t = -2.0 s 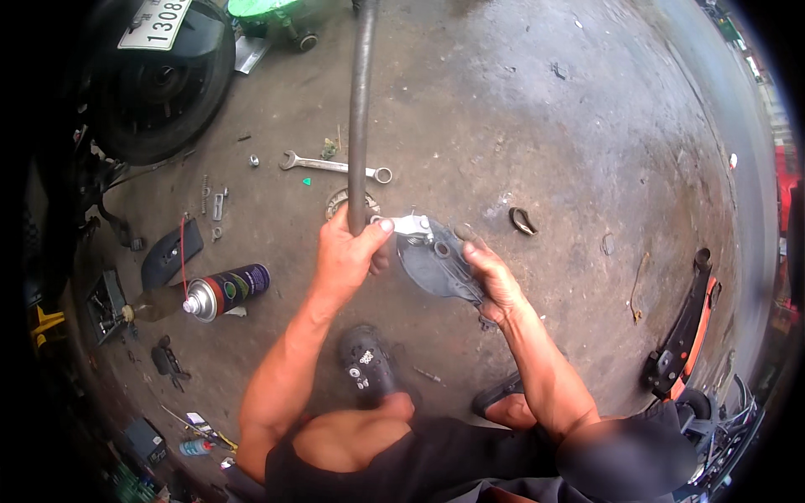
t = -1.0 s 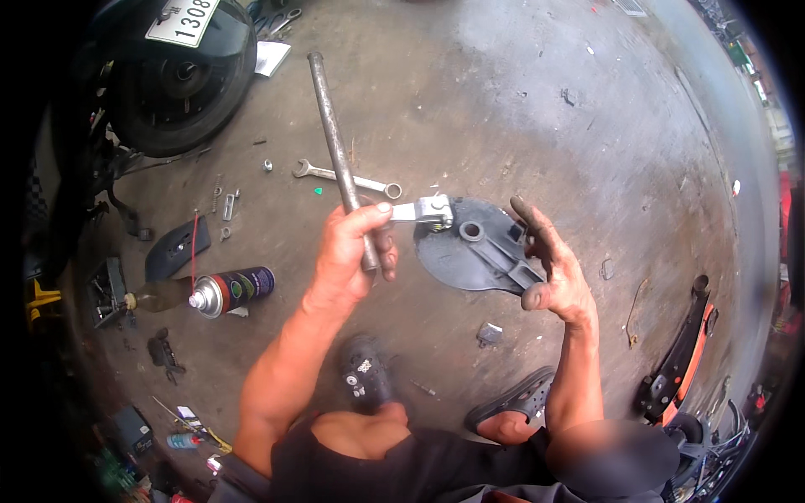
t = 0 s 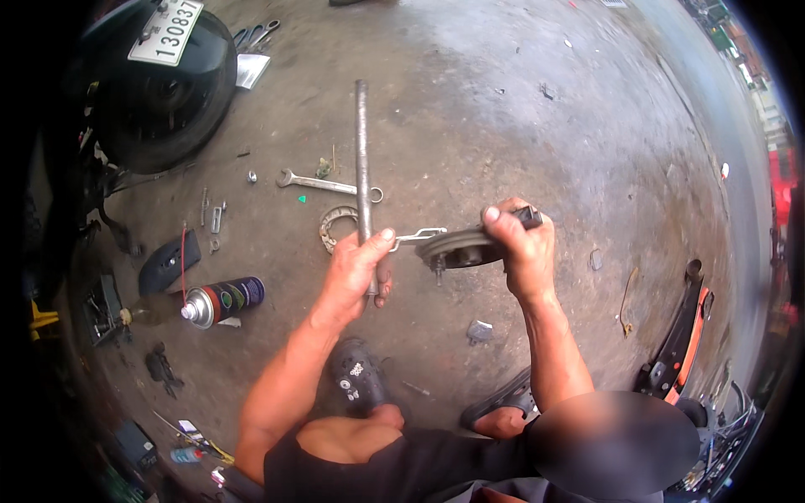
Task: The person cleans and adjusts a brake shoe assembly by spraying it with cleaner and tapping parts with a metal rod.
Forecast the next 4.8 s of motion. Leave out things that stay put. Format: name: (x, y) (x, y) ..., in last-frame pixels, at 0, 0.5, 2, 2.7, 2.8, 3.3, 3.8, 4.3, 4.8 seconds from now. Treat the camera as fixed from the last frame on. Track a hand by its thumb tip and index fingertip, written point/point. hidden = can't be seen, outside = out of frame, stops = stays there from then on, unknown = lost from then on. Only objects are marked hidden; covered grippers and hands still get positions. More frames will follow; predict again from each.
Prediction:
long metal rod: (364, 186) (246, 208) (346, 143) (243, 226) (104, 309) (409, 226) (325, 155) (123, 252) (413, 211)
round dark brake backing plate with silver lever: (465, 246) (512, 224) (531, 217) (537, 207) (520, 208) (488, 200) (532, 200) (524, 207) (485, 199)
left hand: (391, 233)/(384, 252) (312, 242)/(306, 223) (341, 259)/(337, 256) (344, 259)/(333, 246) (272, 246)/(269, 236) (389, 312)/(375, 299) (348, 256)/(333, 245) (281, 225)/(289, 236) (383, 301)/(371, 293)
right hand: (489, 213)/(495, 229) (543, 194)/(542, 216) (551, 194)/(554, 211) (572, 187)/(568, 204) (558, 185)/(556, 202) (514, 177)/(518, 196) (575, 182)/(569, 198) (563, 188)/(560, 203) (530, 180)/(528, 187)

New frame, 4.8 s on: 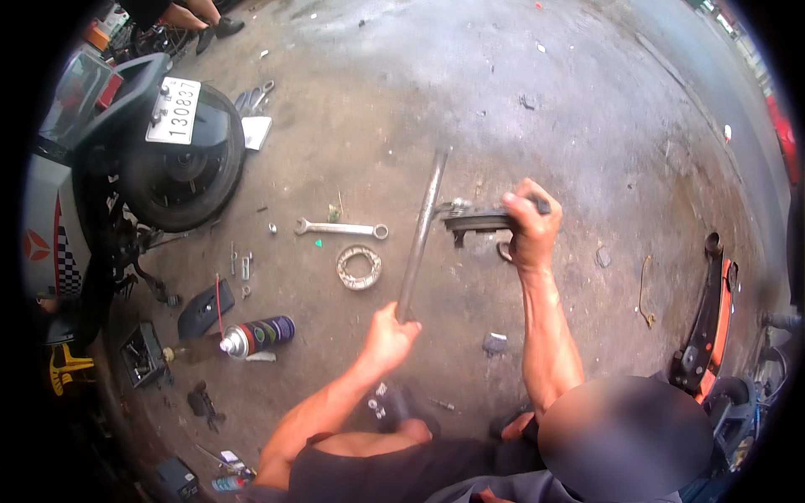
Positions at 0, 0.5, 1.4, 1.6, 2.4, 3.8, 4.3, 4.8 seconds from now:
long metal rod: (421, 239) (327, 236) (397, 270) (416, 287) stops
round dark brake backing plate with silver lever: (482, 220) (539, 221) (496, 251) (484, 257) (471, 268) stops
aerosol spray can with red straw: (259, 336) (259, 336) (259, 336) (259, 336) (264, 329) (370, 333) stops
left hand: (405, 320)/(394, 314) (385, 295)/(367, 287) (387, 336)/(374, 328) (380, 349)/(364, 328) (255, 325)/(217, 326) (384, 343)/(382, 310) stops
right hand: (519, 196)/(520, 204) (583, 202)/(578, 215) (531, 220)/(526, 236) (519, 223)/(513, 234) (497, 238)/(497, 247) (499, 230)/(495, 236) stops

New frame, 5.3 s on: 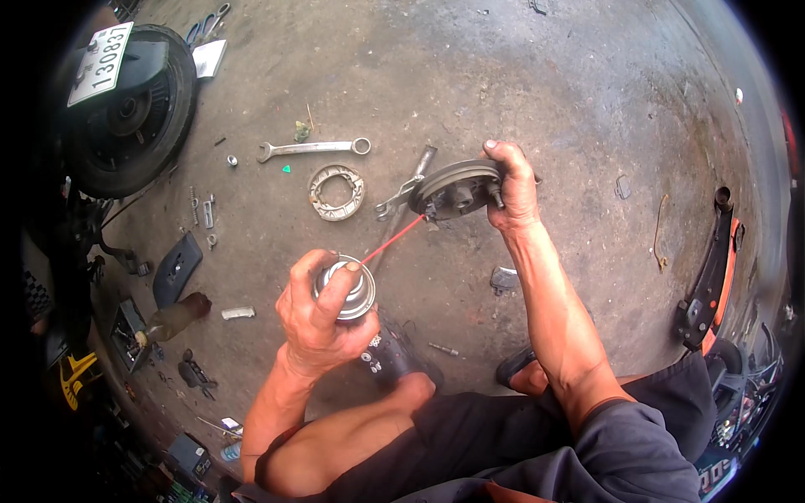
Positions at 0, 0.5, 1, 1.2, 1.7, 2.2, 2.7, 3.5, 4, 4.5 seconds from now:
round dark brake backing plate with silver lever: (459, 189) (451, 189) (449, 191) (450, 190) (449, 193) (450, 205) (436, 204) (424, 206) stops
aerosol spray can with red straw: (343, 290) (344, 289) (343, 290) (343, 289) (345, 291) (363, 292) (357, 289) (350, 290) stops
left hand: (363, 301)/(355, 264) (361, 297)/(354, 264) (361, 299)/(352, 268) (361, 298)/(352, 267) (361, 300)/(355, 267) (375, 303)/(378, 267) (371, 298)/(375, 258) stops
right hand: (493, 143)/(489, 154) (481, 143)/(486, 164) (478, 145)/(481, 164) (479, 145)/(481, 163) (476, 147)/(480, 166) (457, 153)/(464, 173) (427, 161)/(452, 164) (407, 170)/(436, 163) stops

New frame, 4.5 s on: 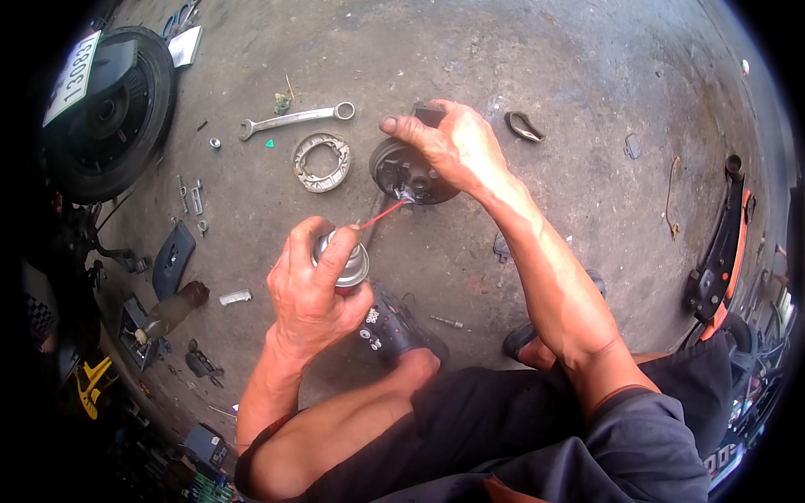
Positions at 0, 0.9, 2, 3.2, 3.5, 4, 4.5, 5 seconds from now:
long metal rod: (379, 204) (379, 204) (379, 204) (379, 204) (377, 206) (366, 177) (417, 136) (380, 114)
round dark brake backing plate with silver lever: (414, 169) (412, 169) (426, 164) (425, 165) (429, 164) (472, 163) (506, 118) (514, 121)
aerosol spray can with red straw: (341, 262) (339, 261) (226, 259) (236, 271) stops
left hand: (351, 275)/(352, 227) (351, 274)/(356, 229) (227, 252)/(164, 259) (364, 273)/(348, 253) (368, 265)/(355, 241) (370, 262)/(363, 261) (419, 255)/(409, 251) (380, 221)/(360, 209)
right hand: (390, 124)/(423, 122) (385, 129)/(425, 123) (405, 115)/(433, 126) (408, 119)/(434, 128) (414, 118)/(435, 126) (495, 108)/(490, 118) (560, 86)/(556, 96) (566, 89)/(568, 108)

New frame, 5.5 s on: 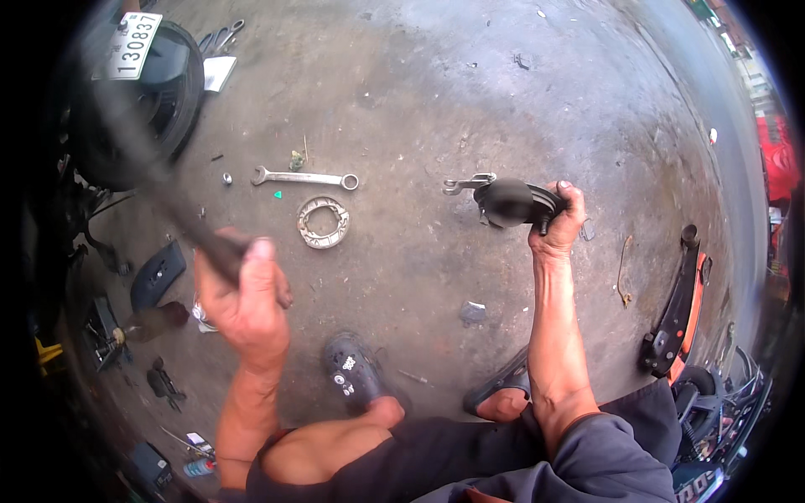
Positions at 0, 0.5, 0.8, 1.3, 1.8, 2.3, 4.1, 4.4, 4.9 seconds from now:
long metal rod: (170, 189) (405, 204) (233, 234) (387, 209) (160, 244) (310, 170) (382, 163) (357, 187) (350, 175)
round dark brake backing plate with silver lever: (518, 204) (477, 202) (505, 202) (479, 206) (535, 202) (457, 253) (422, 240) (425, 215) (447, 177)
left hand: (309, 261)/(299, 262) (358, 295)/(348, 291) (347, 283)/(340, 276) (374, 288)/(362, 281) (324, 273)/(321, 269) (360, 244)/(358, 230) (361, 264)/(355, 242) (338, 294)/(331, 286) (327, 293)/(309, 291)
right hand: (562, 184)/(555, 193) (545, 182)/(536, 189) (560, 188)/(549, 198) (545, 184)/(533, 198) (579, 188)/(564, 197) (522, 224)/(508, 229) (433, 249)/(450, 230) (436, 226)/(447, 207) (452, 185)/(472, 175)

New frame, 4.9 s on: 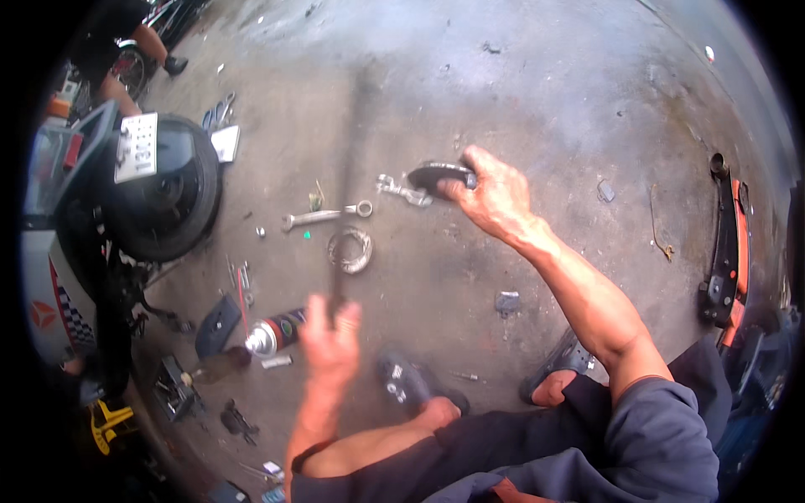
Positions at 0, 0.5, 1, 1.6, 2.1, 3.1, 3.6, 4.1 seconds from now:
long metal rod: (347, 201) (168, 375) (355, 228) (150, 359) (367, 216) (131, 315) (248, 255) (348, 214)
round dark brake backing plate with silver lever: (443, 179) (438, 165) (426, 163) (453, 153) (416, 161) (452, 149) (423, 158) (426, 171)
left hand: (355, 303)/(341, 305) (245, 354)/(239, 315) (339, 297)/(338, 299) (240, 334)/(244, 298) (363, 289)/(354, 298) (172, 298)/(181, 289) (359, 286)/(352, 294) (350, 290)/(336, 306)
right hand: (449, 185)/(467, 170) (447, 175)/(464, 159) (434, 177)/(454, 159) (455, 159)/(478, 146) (417, 171)/(435, 151) (456, 152)/(481, 142) (420, 168)/(446, 151) (434, 167)/(453, 155)

